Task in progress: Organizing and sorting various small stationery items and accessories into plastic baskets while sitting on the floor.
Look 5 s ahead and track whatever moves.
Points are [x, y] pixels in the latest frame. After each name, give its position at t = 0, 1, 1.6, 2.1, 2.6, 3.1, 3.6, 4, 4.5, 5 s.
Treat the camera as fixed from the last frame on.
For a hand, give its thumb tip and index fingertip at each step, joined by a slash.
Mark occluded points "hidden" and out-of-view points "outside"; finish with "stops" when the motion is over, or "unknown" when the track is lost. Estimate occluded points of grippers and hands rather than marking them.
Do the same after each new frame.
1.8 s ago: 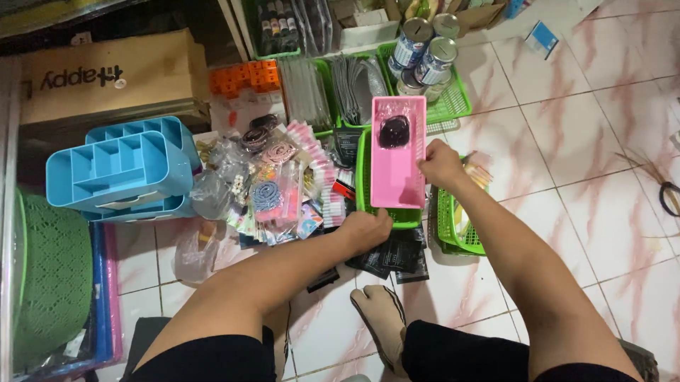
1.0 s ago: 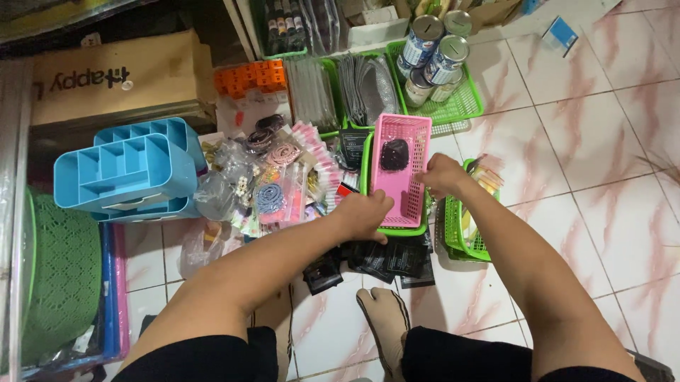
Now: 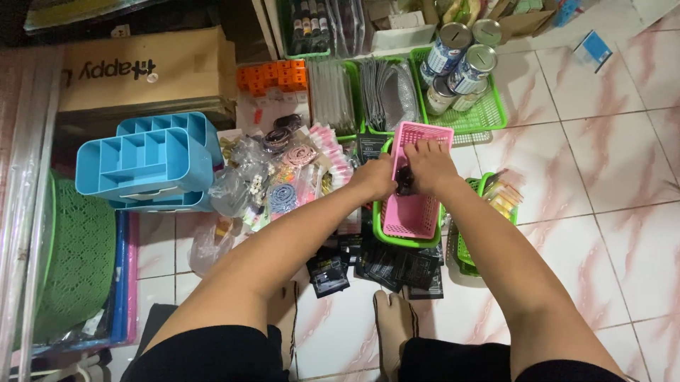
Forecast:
pink plastic basket: [416, 181] [423, 192] [418, 189] [437, 163] [418, 171] [421, 176] stops
green plastic basket: [409, 193] [409, 193] [410, 198] [423, 177] [406, 185] [411, 189] stops
packet of black hair ties: [406, 178] [410, 210] [403, 232] [416, 210] [400, 218] [402, 222] stops
packet of black and pink hair ties: hidden hidden hidden hidden hidden hidden [349, 189] [401, 163] [426, 183] [412, 215]
left hand: [390, 184]/[381, 165] [377, 175]/[367, 155] [386, 204]/[379, 189] [394, 181]/[391, 173] [379, 188]/[375, 180] [352, 176]/[349, 173] [370, 165]/[365, 160] [408, 139]/[394, 128] [417, 168]/[417, 150] [408, 196]/[410, 194]
right hand: [413, 188]/[410, 153] [415, 193]/[415, 171] [429, 199]/[447, 187] [448, 183]/[458, 165] [422, 192]/[422, 180] [437, 163]/[461, 149] [395, 170]/[397, 158] [418, 156]/[418, 151] [441, 178]/[438, 171] [427, 214]/[434, 205]

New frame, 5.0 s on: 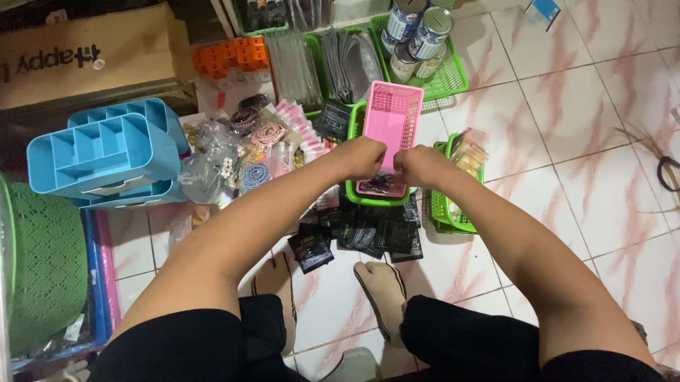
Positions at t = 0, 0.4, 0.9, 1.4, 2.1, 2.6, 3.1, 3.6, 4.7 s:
packet of pale pink hair ties: [268, 134] [268, 134] [268, 134] [268, 134] hidden hidden [282, 151] [343, 112] [350, 73]
left hand: [376, 164]/[378, 162] [375, 198]/[377, 171] [366, 181]/[367, 179] [367, 187]/[365, 183] [293, 133]/[294, 127] [272, 142]/[272, 137] [281, 135]/[277, 128] [344, 87]/[343, 85] [352, 30]/[346, 33]
right hand: [396, 180]/[402, 171] [399, 189]/[392, 182] [395, 187]/[397, 181] [394, 193]/[396, 183] [344, 139]/[344, 137] [302, 129]/[305, 130] [315, 126]/[312, 125] [371, 83]/[369, 83] [337, 99]/[348, 60]

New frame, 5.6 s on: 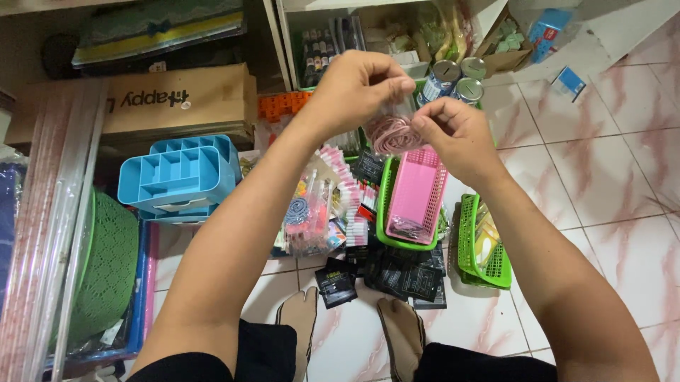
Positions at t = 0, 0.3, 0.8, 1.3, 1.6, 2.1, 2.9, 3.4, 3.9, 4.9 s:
packet of pale pink hair ties: [393, 134] [384, 128] [402, 137] [422, 148] [423, 149] [432, 141] [436, 132] [426, 151] [423, 195] [409, 238]
left hand: [410, 85]/[405, 90] [397, 77]/[394, 77] [411, 109]/[408, 107] [424, 106]/[416, 108] [429, 104]/[426, 109] [426, 94]/[429, 93] [427, 124]/[429, 118] [413, 160]/[415, 149] [402, 211]/[407, 186] [393, 253]/[391, 231]
right hand: [419, 120]/[418, 118] [410, 140]/[413, 132] [421, 132]/[425, 118] [451, 119]/[451, 121] [459, 112]/[455, 118] [446, 116]/[447, 113] [445, 119]/[446, 113] [450, 118]/[445, 124] [427, 182]/[429, 177] [418, 231]/[414, 230]

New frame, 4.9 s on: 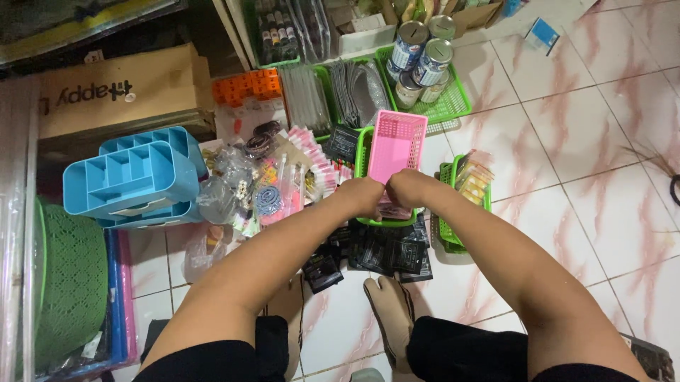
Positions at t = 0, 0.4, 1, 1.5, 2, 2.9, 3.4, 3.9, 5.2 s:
packet of pale pink hair ties: [391, 206] [376, 203] stops
packet of dark purple hair ties: hidden hidden hidden hidden [285, 126] [297, 150] [296, 147] [309, 133] [363, 129]
packet of dark brown hair ties: hidden hidden [263, 131] [263, 131] [263, 131] [263, 131] [269, 138] [258, 91] [320, 158]
left hand: [375, 223]/[372, 200] [347, 190]/[340, 175] [243, 153]/[245, 146] [253, 159]/[253, 156] [277, 120]/[280, 119] [271, 149]/[265, 136] [274, 147]/[265, 138] [272, 102]/[263, 100] [329, 134]/[328, 135]
right hand: [400, 197]/[396, 197] [378, 175]/[376, 166] [295, 139]/[299, 135] [287, 131]/[287, 129] [295, 129]/[290, 115] [288, 138]/[287, 132] [280, 139]/[286, 128] [316, 125]/[313, 119] [374, 131]/[372, 119]

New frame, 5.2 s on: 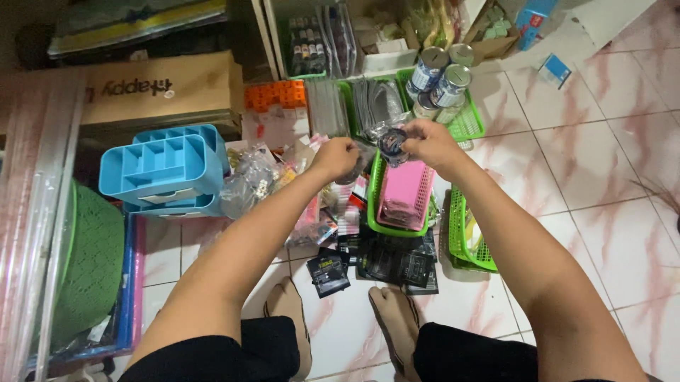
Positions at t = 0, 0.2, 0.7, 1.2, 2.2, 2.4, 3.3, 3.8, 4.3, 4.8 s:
packet of dark purple hair ties: [392, 143] [399, 150] [404, 156] [407, 162] [417, 173] [414, 184] [411, 192] stops
left hand: [358, 147]/[356, 148] [365, 175]/[357, 171] [393, 144]/[390, 142] [401, 146]/[398, 150] [401, 183]/[402, 175] [398, 188]/[400, 185] [366, 198]/[380, 183] [360, 198]/[370, 181] [353, 203]/[360, 187] [356, 194]/[360, 186]
right hand: [403, 145]/[401, 135] [408, 157]/[407, 137] [414, 152]/[414, 145] [414, 150]/[414, 152] [412, 191]/[423, 186] [418, 199]/[414, 193] [405, 209]/[410, 193] [413, 215]/[404, 208] [409, 195]/[409, 196] [421, 185]/[426, 179]

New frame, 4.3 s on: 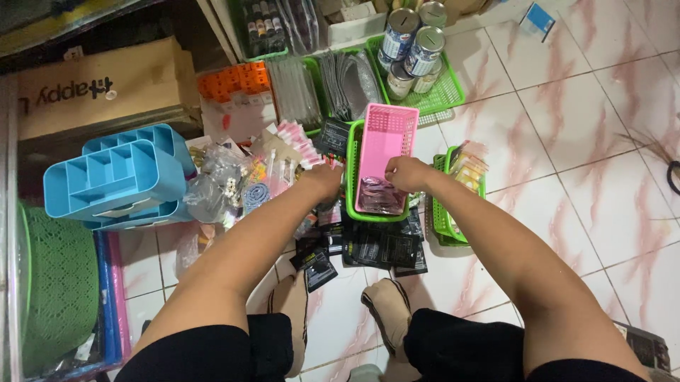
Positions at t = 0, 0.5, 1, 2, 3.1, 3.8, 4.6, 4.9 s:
packet of dark brown hair ties: hidden hidden hidden [340, 146] [377, 168] [377, 183] [374, 175] [374, 175]
left hand: [330, 191]/[336, 171] [332, 180]/[336, 171] [329, 189]/[330, 181] [339, 122]/[335, 126] [368, 156]/[369, 150] [358, 192]/[353, 183] [356, 168]/[358, 146] [357, 169]/[364, 167]
right hand: [387, 176]/[388, 177] [399, 165]/[404, 158] [387, 175]/[403, 150] [403, 157]/[414, 136] [397, 169]/[395, 165] [391, 190]/[408, 182] [388, 168]/[394, 161] [393, 174]/[388, 167]

